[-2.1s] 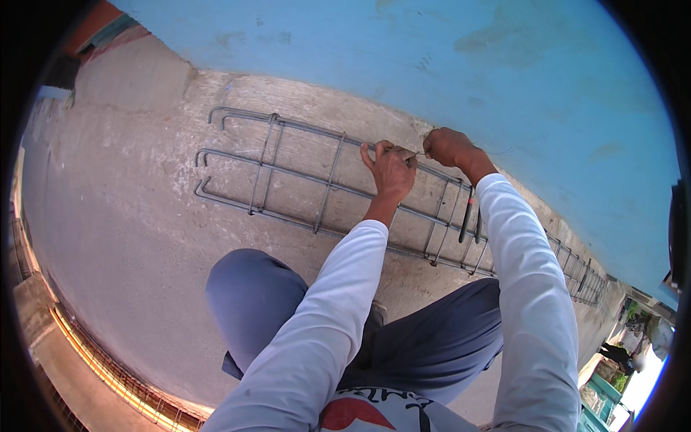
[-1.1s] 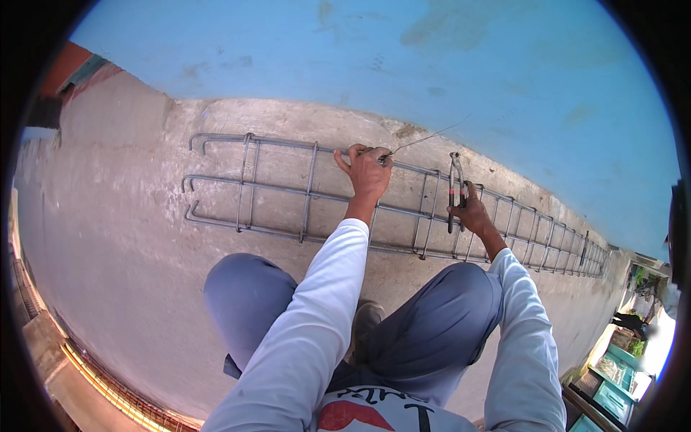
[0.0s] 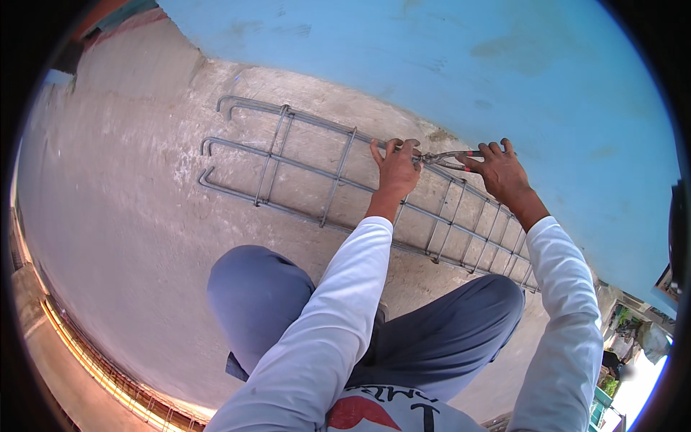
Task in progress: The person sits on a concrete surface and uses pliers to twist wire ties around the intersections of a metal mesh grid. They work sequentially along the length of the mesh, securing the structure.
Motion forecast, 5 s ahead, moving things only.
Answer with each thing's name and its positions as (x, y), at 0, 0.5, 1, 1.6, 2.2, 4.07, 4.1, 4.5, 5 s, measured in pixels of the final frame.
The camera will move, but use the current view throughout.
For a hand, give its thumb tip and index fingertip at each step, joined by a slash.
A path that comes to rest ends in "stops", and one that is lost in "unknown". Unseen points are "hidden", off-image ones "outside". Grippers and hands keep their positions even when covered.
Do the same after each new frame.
pliers with red and black handles: (453, 160) (452, 154) (467, 167) (462, 156) (470, 172) (468, 164) (470, 162) (470, 175) (478, 176)
left hand: (420, 166)/(417, 143) (422, 164)/(416, 142) (426, 150)/(448, 153) (431, 143)/(447, 145) (444, 150)/(453, 156) (441, 147)/(453, 149) (441, 145)/(453, 147) (434, 146)/(454, 144) (472, 150)/(473, 149)
right hand: (486, 166)/(462, 154) (476, 157)/(464, 146) (464, 174)/(480, 188) (491, 163)/(492, 149) (484, 197)/(493, 198) (490, 176)/(494, 159) (491, 174)/(492, 152) (499, 165)/(485, 206) (512, 213)/(472, 210)

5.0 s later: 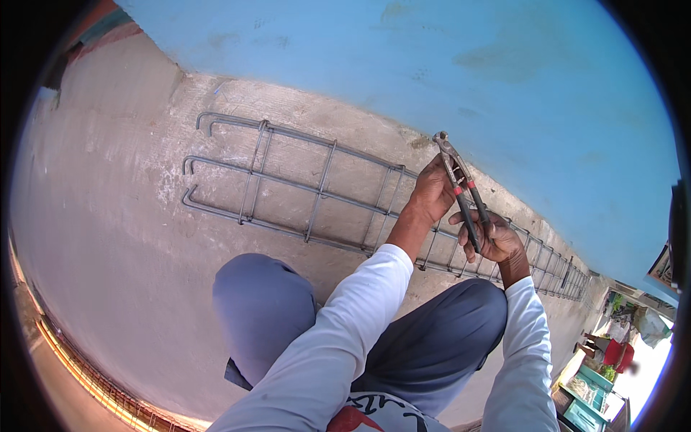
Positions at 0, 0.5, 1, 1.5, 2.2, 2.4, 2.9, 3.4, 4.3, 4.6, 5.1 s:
pliers with red and black handles: (461, 186) (470, 205) (456, 209) stops
thin tie wire: hidden (428, 162) (441, 138) (399, 155) (361, 129) (357, 135) (393, 161) (390, 120) (283, 117) (324, 125) (388, 142)
left hand: (455, 159)/(456, 158) (429, 152)/(429, 153) (450, 139)/(444, 137) (410, 96)/(405, 124) (354, 72)/(347, 94) (351, 72)/(345, 95) (400, 92)/(395, 115) (385, 52)/(359, 59) (457, 64)/(421, 53) (428, 105)/(405, 99) (400, 126)/(390, 120)
right hand: (496, 222)/(456, 219) (468, 225)/(463, 219) (441, 165)/(426, 167) (409, 158)/(392, 175) (372, 155)/(376, 151) (374, 155)/(374, 155) (400, 166)/(395, 162) (390, 150)/(379, 151) (289, 129)/(285, 132) (323, 142)/(317, 144) (383, 155)/(378, 154)

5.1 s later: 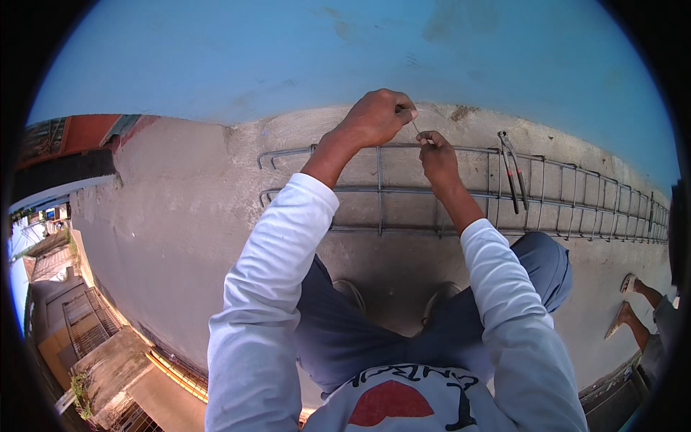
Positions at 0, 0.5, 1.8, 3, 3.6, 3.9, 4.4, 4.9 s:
thin tie wire: (417, 129) (452, 237) (436, 232) (433, 230) (436, 228) (437, 229) (441, 233) (439, 245)
left hand: (414, 114)/(408, 110) (458, 160)/(455, 155) (446, 221)/(446, 219) (428, 234)/(425, 224) (438, 218)/(437, 212) (437, 218)/(437, 217) (439, 230)/(440, 225) (437, 241)/(444, 236)
right hand: (421, 140)/(417, 141) (451, 238)/(449, 233) (437, 232)/(435, 230) (435, 235)/(438, 237) (438, 232)/(440, 237) (438, 232)/(440, 238) (440, 233)/(441, 237) (440, 246)/(435, 249)

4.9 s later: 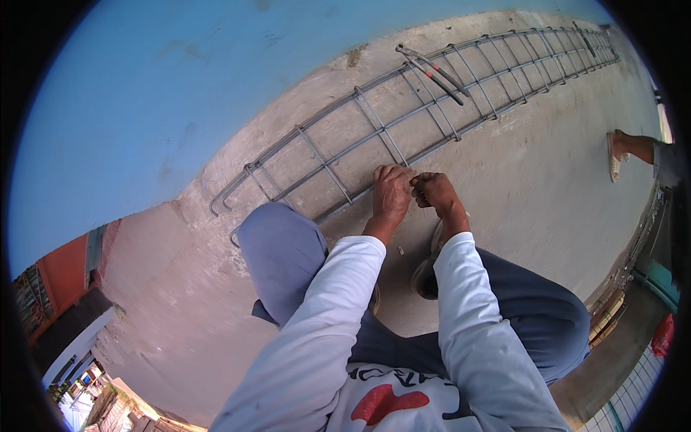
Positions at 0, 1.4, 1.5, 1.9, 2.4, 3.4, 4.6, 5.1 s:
pliers with red and black handles: (430, 71) (430, 71) (430, 71) (430, 68) (456, 143) (444, 183) (439, 200) (447, 187)
thin tie wire: (412, 180) (416, 175) (413, 174) (414, 172) (420, 176) (425, 187) hidden hidden
left hand: (408, 177)/(411, 168) (411, 168)/(406, 167) (409, 168)/(405, 167) (401, 171)/(399, 168) (422, 180)/(425, 177) (421, 181)/(419, 183) (419, 160)/(436, 165) (433, 160)/(435, 169)
right hand: (415, 181)/(413, 187) (420, 180)/(420, 186) (423, 175)/(423, 181) (448, 84)/(447, 63) (471, 157)/(467, 144) (467, 197)/(459, 178) (446, 207)/(444, 224) (461, 206)/(469, 205)

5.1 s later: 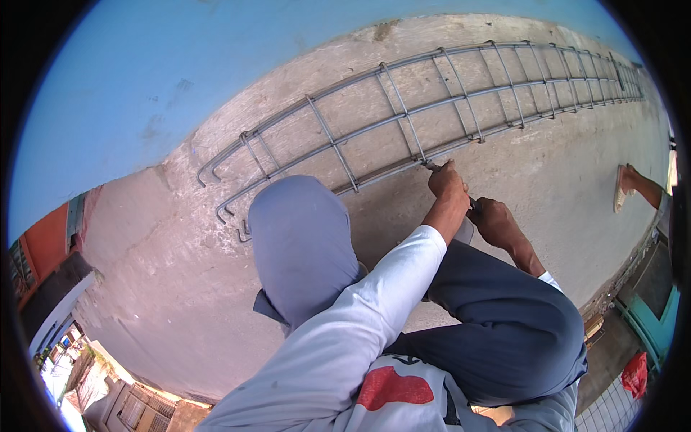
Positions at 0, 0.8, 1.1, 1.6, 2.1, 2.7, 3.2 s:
left hand: (447, 155)/(448, 165) (438, 161)/(440, 174) (430, 151)/(441, 167) (435, 153)/(447, 156) (433, 145)/(444, 158) (444, 152)/(449, 164) (449, 151)/(457, 163)
right hand: (470, 210)/(477, 209) (455, 220)/(457, 215) (468, 206)/(475, 194) (458, 208)/(460, 221) (476, 196)/(484, 187) (475, 205)/(486, 201) (474, 204)/(483, 221)

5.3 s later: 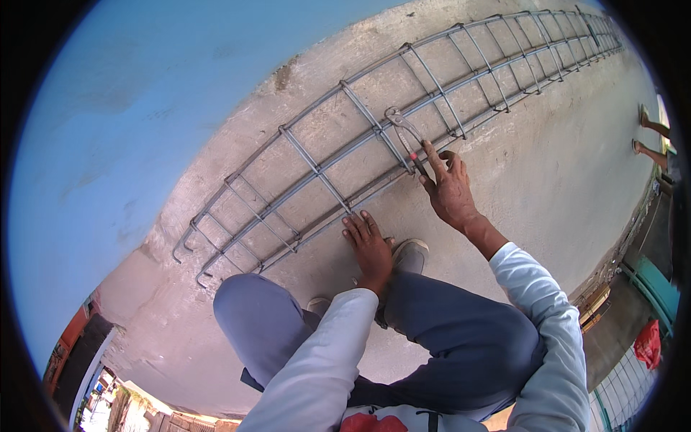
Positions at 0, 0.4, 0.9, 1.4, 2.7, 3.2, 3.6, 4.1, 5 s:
left hand: (391, 239)/(363, 212) (379, 243)/(356, 210) (308, 331)/(308, 319) (289, 411)/(285, 389) unknown
right hand: (425, 178)/(429, 144) (462, 215)/(470, 184) (425, 420)/(429, 409) (466, 431)/(467, 417) (622, 336)/(616, 332) (634, 328)/(631, 324) (632, 324)/(630, 322) (648, 300)/(645, 296) (624, 255)/(622, 254)

